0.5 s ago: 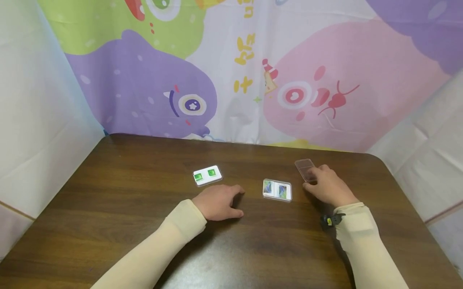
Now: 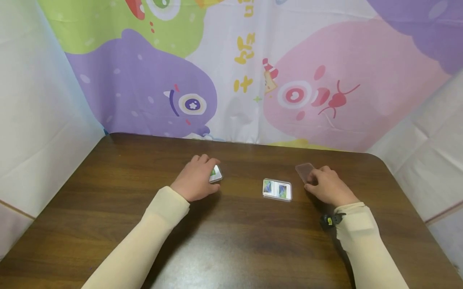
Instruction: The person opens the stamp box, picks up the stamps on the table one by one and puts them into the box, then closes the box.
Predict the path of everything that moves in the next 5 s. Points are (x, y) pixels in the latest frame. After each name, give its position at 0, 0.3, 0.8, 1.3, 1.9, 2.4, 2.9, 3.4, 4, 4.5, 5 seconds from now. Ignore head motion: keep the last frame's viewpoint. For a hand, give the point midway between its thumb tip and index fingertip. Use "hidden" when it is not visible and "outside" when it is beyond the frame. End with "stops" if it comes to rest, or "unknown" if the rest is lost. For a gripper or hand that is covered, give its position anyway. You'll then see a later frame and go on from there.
white stamp box base with green stamps: (211, 174) (207, 175) (207, 175) (233, 195) (242, 203) (244, 206) stops
clear plastic box lid: (307, 173) (308, 174) (309, 175) (309, 175) (309, 175) (309, 175) (308, 175) (308, 176) (284, 170) (249, 198) (247, 204)
left hand: (217, 173) (202, 172) (201, 178) (225, 194) (232, 203) (234, 204) (235, 203) (236, 204) (237, 198) (239, 196) (236, 202)
right hand: (301, 182) (305, 179) (308, 181) (308, 181) (308, 182) (308, 182) (308, 182) (308, 182) (284, 175) (254, 198) (251, 202)

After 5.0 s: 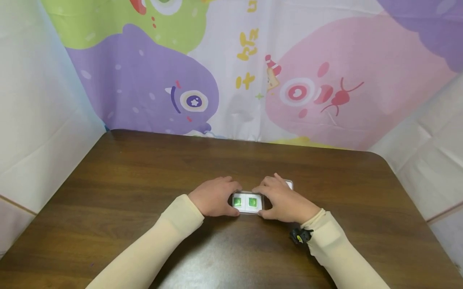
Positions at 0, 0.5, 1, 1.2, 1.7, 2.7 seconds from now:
right hand: (252, 200) (254, 199) (253, 199) (253, 199) (273, 184) (272, 184)

